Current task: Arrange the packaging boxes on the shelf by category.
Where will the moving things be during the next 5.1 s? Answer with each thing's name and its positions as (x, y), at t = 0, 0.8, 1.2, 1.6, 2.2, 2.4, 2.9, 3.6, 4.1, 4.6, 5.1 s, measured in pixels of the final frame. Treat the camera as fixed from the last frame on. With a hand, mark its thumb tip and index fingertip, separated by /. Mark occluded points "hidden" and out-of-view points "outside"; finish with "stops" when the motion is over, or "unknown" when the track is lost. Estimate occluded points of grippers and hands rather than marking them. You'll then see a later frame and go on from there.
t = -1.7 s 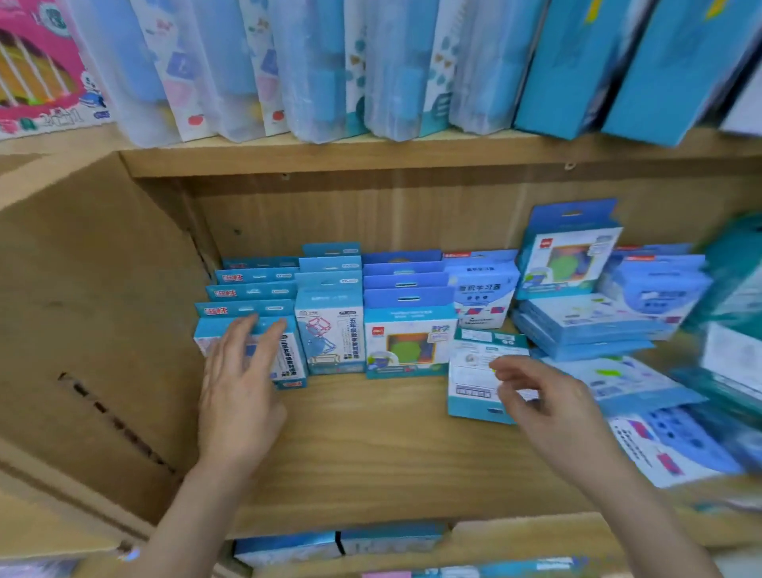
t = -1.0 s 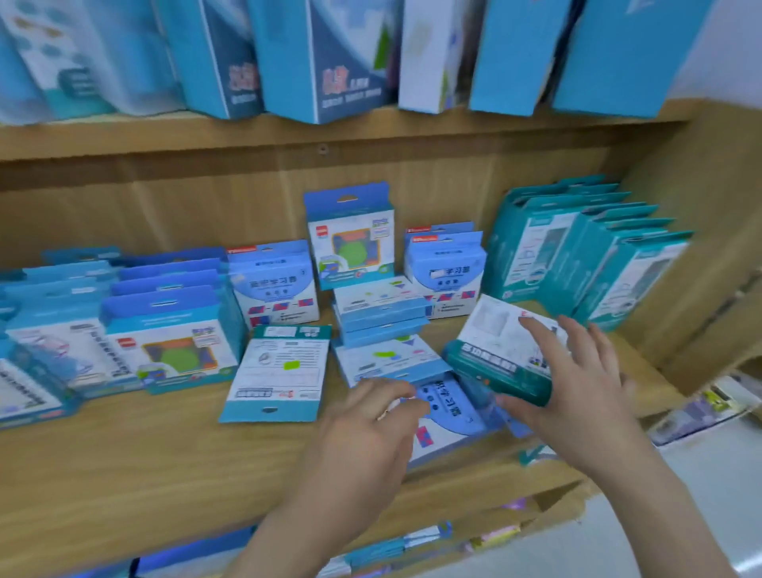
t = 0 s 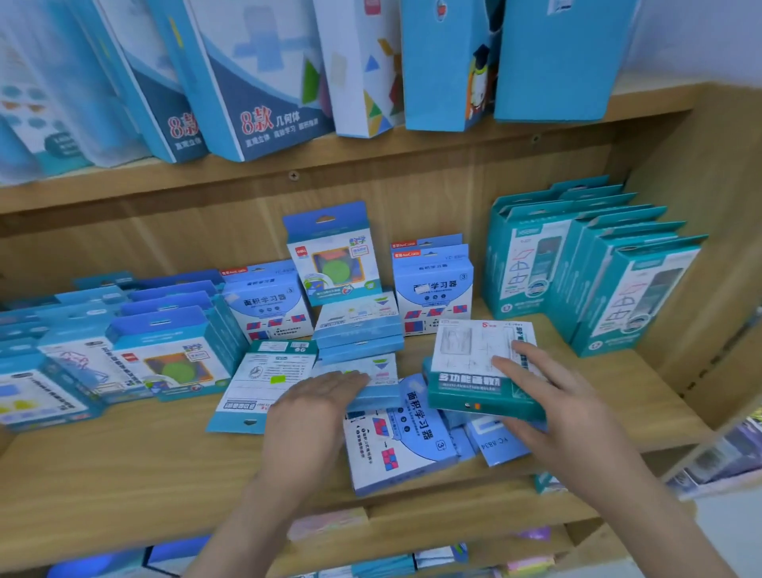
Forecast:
teal and white function-ruler box: (485, 367) (383, 323) (362, 337) (332, 331) (320, 377) (319, 378) (299, 386) (299, 387) (316, 385) (318, 392) (319, 395)
teal and white function-ruler box: (262, 386) (262, 386) (262, 386) (262, 386) (262, 386) (262, 386) (262, 386) (262, 386) (257, 385) (210, 417) (205, 426)
blue box of colourful shape cards: (357, 381) (238, 361) (209, 361) (221, 356) (214, 377) (160, 399) (117, 400) (76, 387) stops
left hand: (330, 432)/(365, 386) (175, 378)/(190, 367) (153, 352)/(170, 349) (182, 313)/(186, 314) (175, 331)/(186, 316) (123, 351)/(127, 335) (86, 355)/(99, 338) (169, 404)/(194, 371) (200, 400)/(217, 382) (163, 368)/(177, 364) (201, 420)/(161, 362)
right hand: (499, 429)/(494, 363) (442, 324)/(436, 310) (428, 327)/(421, 321) (401, 374)/(408, 324) (361, 447)/(361, 404) (358, 446)/(359, 393) (341, 427)/(349, 375) (354, 407)/(373, 343) (364, 400)/(382, 341) (365, 405)/(376, 350) (363, 398)/(377, 337)

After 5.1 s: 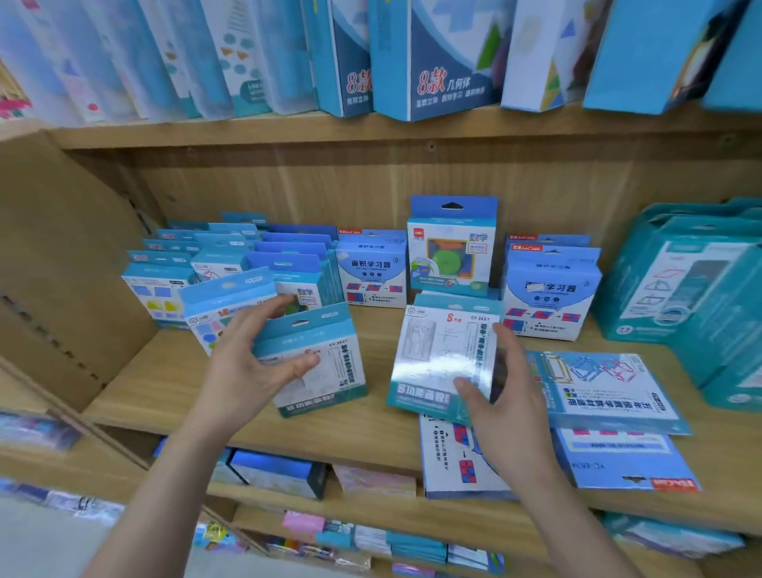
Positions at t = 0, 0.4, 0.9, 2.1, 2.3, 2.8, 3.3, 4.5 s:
teal and white function-ruler box: (444, 358) (433, 350) (320, 360) (313, 360) (313, 361) (263, 350) (232, 371) (236, 359)
teal and white function-ruler box: (313, 361) (291, 354) (240, 351) (252, 325) (246, 369) (208, 361) (185, 353) (180, 351)
deli box with green circle picture: (451, 244) (451, 244) (451, 244) (452, 246) (443, 245) (332, 321) (270, 335) (272, 303)
left hand: (316, 353)/(296, 294) (261, 361)/(237, 328) (217, 361)/(191, 328) (309, 360)/(281, 269) (297, 359)/(278, 296) (238, 346)/(223, 298) (197, 348)/(198, 274) (159, 333)/(172, 261)
right hand: (457, 378)/(487, 322) (460, 373)/(466, 323) (343, 379)/(344, 344) (462, 249)/(502, 217) (451, 244)/(466, 221) (350, 323)/(359, 298) (298, 339)/(305, 312) (233, 368)/(238, 321)

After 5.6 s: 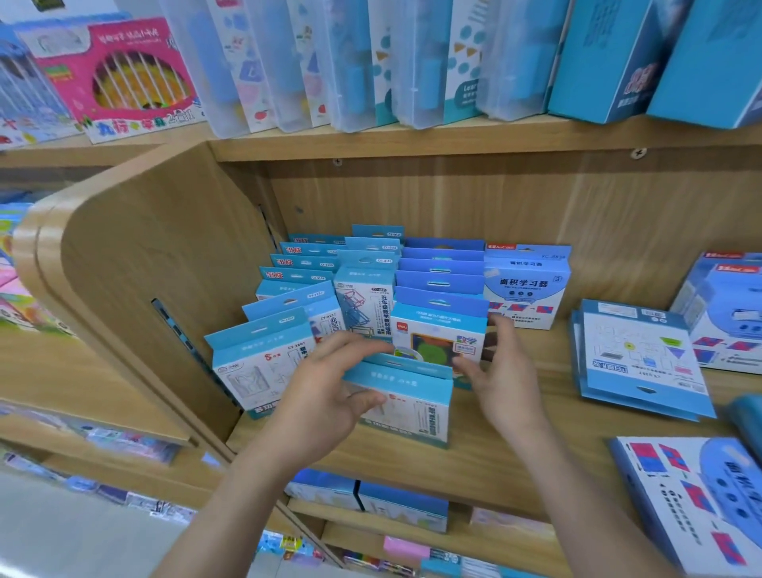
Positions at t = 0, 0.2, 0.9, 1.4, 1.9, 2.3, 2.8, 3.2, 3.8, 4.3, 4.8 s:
teal and white function-ruler box: (402, 399) (402, 395) (405, 384) (438, 378) stops
deli box with green circle picture: (438, 334) (433, 332) (429, 317) stops
blue box of colourful shape cards: (641, 355) (641, 355) (641, 355) (641, 355) (654, 353) (649, 342) (645, 342) (601, 346) (606, 391) (605, 394) (614, 389)
blue box of colourful shape cards: (631, 396) (631, 396) (631, 396) (631, 396) (648, 401) (638, 381) (630, 385) (604, 390) (732, 292) (689, 297) (616, 303)
left hand: (385, 392)/(393, 344) (385, 390)/(389, 332) (395, 392)/(372, 344) (423, 374)/(359, 316) (687, 418)/(700, 341) (645, 384)/(679, 326) (686, 357)/(647, 340) (621, 359)/(589, 317) (569, 378)/(579, 320) (562, 376)/(573, 321) (565, 403)/(562, 341)
right hand: (454, 359)/(476, 320) (451, 359)/(476, 319) (547, 395)/(548, 368) (738, 412)/(739, 348) outside outside/(761, 273) (710, 427)/(690, 296) (655, 405)/(650, 313) outside (732, 300)/(742, 275) (650, 302)/(648, 242)

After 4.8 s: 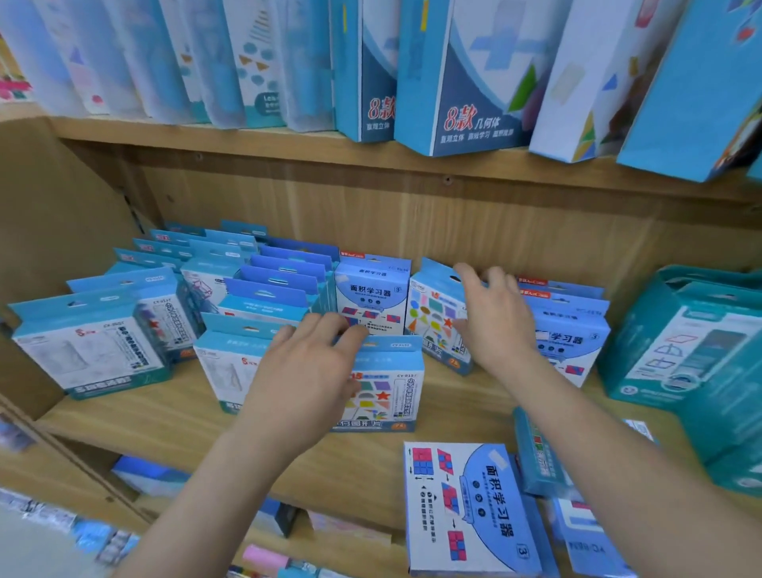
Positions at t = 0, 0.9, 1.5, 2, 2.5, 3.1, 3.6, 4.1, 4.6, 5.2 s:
blue box of colourful shape cards: (379, 385) (450, 329) (444, 316) (445, 315) (457, 305) stops
blue box of colourful shape cards: (441, 316) (452, 269) stops
periwinkle area-learning box with white sticker: (566, 340) (566, 340) (566, 340) (566, 340) (566, 340) (558, 356) (518, 336) (461, 307) (423, 356) (432, 341)
periwinkle area-learning box: (562, 287) (562, 287) (562, 287) (562, 287) (562, 287) (562, 287) (569, 320) (532, 322) (539, 319) (539, 319)
left hand: (348, 398)/(353, 340) (432, 330)/(423, 274) (427, 328)/(405, 301) (430, 324)/(407, 300) (509, 335)/(522, 304) (531, 355)/(529, 321) (480, 335)/(488, 313) (421, 312)/(422, 288) (384, 346)/(390, 312) (394, 360)/(393, 299)
right hand: (463, 317)/(460, 261) (463, 327)/(474, 283) (462, 313)/(480, 272) (471, 308)/(480, 250) (634, 355)/(640, 317) (592, 372)/(609, 317) (595, 361)/(610, 316) (552, 325)/(558, 325) (457, 348)/(450, 300) (466, 326)/(467, 297)

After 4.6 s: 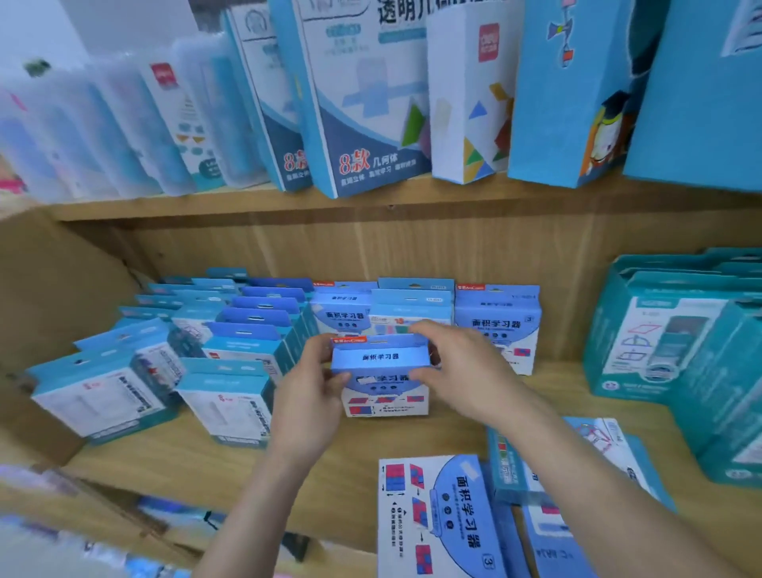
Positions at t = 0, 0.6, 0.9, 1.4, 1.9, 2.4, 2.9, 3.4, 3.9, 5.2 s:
blue box of colourful shape cards: (411, 313) (411, 313) (411, 313) (411, 313) (411, 313) (403, 332) (410, 335) (409, 332) (406, 332) (413, 331)
periwinkle area-learning box with white sticker: (383, 375) (389, 359) (335, 332) (319, 342) (334, 337) (347, 333) (334, 324) (345, 333) (348, 333) (353, 333)
left hand: (341, 370)/(341, 338) (351, 383)/(342, 326) (259, 379)/(260, 336) (273, 365)/(282, 320) (314, 322)/(319, 300) (328, 322)/(329, 282) (347, 354)/(371, 318) (321, 309)/(328, 285) (339, 322)/(353, 289) (367, 324)/(371, 285)
right hand: (406, 365)/(397, 320) (416, 342)/(418, 314) (355, 319)/(362, 292) (338, 326)/(348, 295) (343, 336)/(350, 295) (399, 322)/(381, 286) (430, 339)/(453, 308) (433, 360)/(436, 307) (435, 354)/(443, 304) (433, 325)/(446, 275)

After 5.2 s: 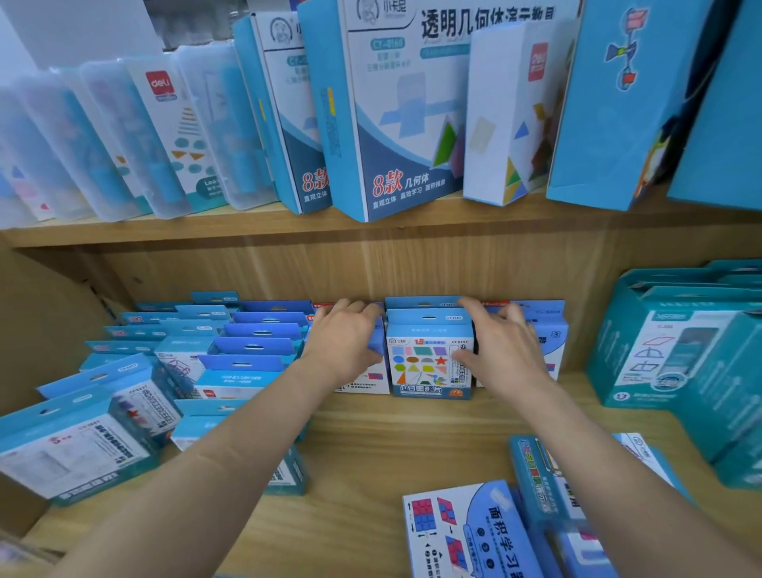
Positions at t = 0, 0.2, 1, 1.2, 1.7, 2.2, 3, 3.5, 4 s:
teal and white function-ruler box: (238, 447) (238, 447) (238, 447) (238, 447) (238, 447) (238, 447) (212, 471) (248, 450) (190, 452)
teal and white function-ruler box: (71, 450) (71, 450) (71, 450) (71, 450) (71, 450) (71, 450) (71, 450) (71, 450) (87, 451)
teal box with wireframe cube pictures: (583, 479) (583, 479) (671, 499) (702, 485) (677, 476) (430, 490) (239, 421) (16, 339) (50, 357)
left hand: (380, 347)/(381, 305) (382, 341)/(378, 293) (594, 531)/(559, 421) (616, 531)/(568, 407) (568, 487)/(519, 424) (381, 509)/(347, 450) (221, 465)/(201, 408) (264, 451)/(237, 379) (97, 436)/(95, 352)
right hand: (451, 346)/(462, 293) (462, 338)/(471, 279) (662, 500)/(669, 453) (684, 473)/(717, 428) (675, 484)/(632, 381) (448, 470)/(469, 412) (352, 403)/(366, 337) (194, 326)/(215, 229) (195, 347)/(224, 280)

